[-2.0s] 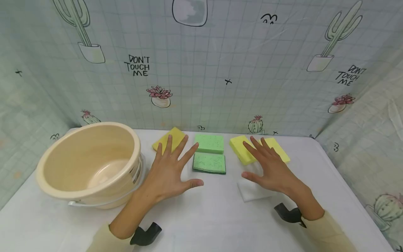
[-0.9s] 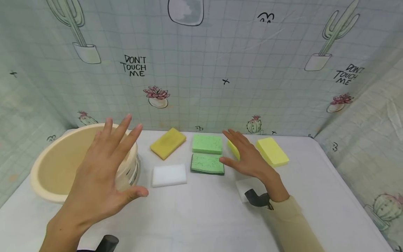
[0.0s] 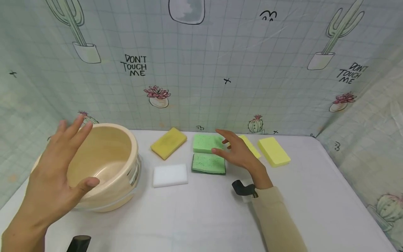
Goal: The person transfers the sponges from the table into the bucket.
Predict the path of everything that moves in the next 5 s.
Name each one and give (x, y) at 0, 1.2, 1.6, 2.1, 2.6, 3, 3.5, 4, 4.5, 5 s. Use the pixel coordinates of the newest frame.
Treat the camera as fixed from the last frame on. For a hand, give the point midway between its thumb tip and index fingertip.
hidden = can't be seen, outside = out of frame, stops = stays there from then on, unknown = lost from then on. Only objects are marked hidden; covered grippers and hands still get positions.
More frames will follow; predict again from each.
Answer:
thick light green sponge: (208, 143) (208, 143) (208, 143) (208, 143) (207, 141) (204, 136) (188, 135) (151, 130) (113, 138) (92, 146)
left hand: (92, 153) (41, 141) (48, 149) (50, 155) stops
right hand: (213, 140) (215, 143) (215, 144) (215, 144) (215, 143) (213, 138) (199, 139) (166, 132) (130, 137) (108, 142)

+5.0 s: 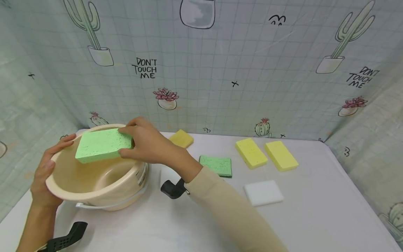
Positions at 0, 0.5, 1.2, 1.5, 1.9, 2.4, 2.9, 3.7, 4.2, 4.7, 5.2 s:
thick light green sponge: (105, 145) (100, 150) (98, 151) (99, 152) (99, 152) (99, 185) stops
dark yellow sponge: (180, 141) (180, 141) (180, 141) (180, 141) (180, 141) (180, 141) (180, 141) (171, 145) (172, 147) (169, 147) (168, 147)
right hand: (119, 141) (112, 145) (112, 146) (112, 148) (115, 151) (115, 141) (151, 128) (179, 141) (183, 144) (179, 149) (180, 150)

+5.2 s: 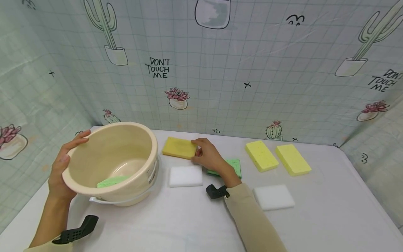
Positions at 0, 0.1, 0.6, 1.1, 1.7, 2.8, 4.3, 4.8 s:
dark yellow sponge: (180, 148) (180, 148) (181, 147) (178, 139) (175, 124) (122, 136) (124, 172) (124, 172)
right hand: (190, 150) (190, 151) (190, 151) (189, 145) (188, 131) (140, 138) (127, 145) (136, 141)

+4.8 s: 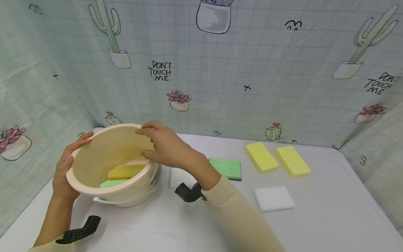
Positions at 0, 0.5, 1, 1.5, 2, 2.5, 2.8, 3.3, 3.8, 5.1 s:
light yellow sponge: (262, 157) (262, 157) (262, 157) (262, 157) (262, 157) (262, 157) (263, 157) (263, 157) (263, 157) (255, 145)
right hand: (138, 142) (175, 137) (212, 140) (238, 150) (256, 157) (261, 160) (262, 161) (266, 162) (267, 164) (261, 152)

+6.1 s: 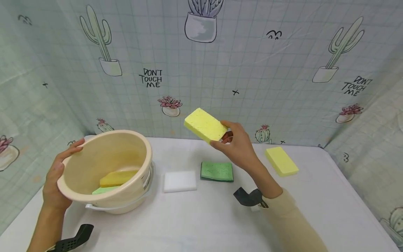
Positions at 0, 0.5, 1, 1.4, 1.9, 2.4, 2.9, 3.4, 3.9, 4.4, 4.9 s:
light yellow sponge: (206, 126) (178, 124) (141, 134) (122, 144) (110, 152) (105, 153) (103, 152) (105, 152) (105, 151) (120, 173) (120, 173)
right hand: (215, 133) (189, 130) (154, 139) (136, 147) (123, 152) (117, 153) (116, 153) (119, 151) (119, 150) (121, 149) (161, 142)

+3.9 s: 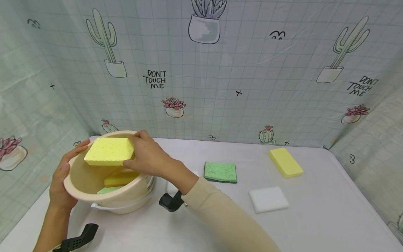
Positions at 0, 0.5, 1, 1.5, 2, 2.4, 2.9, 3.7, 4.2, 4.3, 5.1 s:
light yellow sponge: (110, 151) (124, 172) stops
right hand: (124, 150) (125, 149) (165, 143) (225, 145) (252, 158) (263, 157) (284, 157) (291, 162) (290, 168) (291, 168) (292, 166)

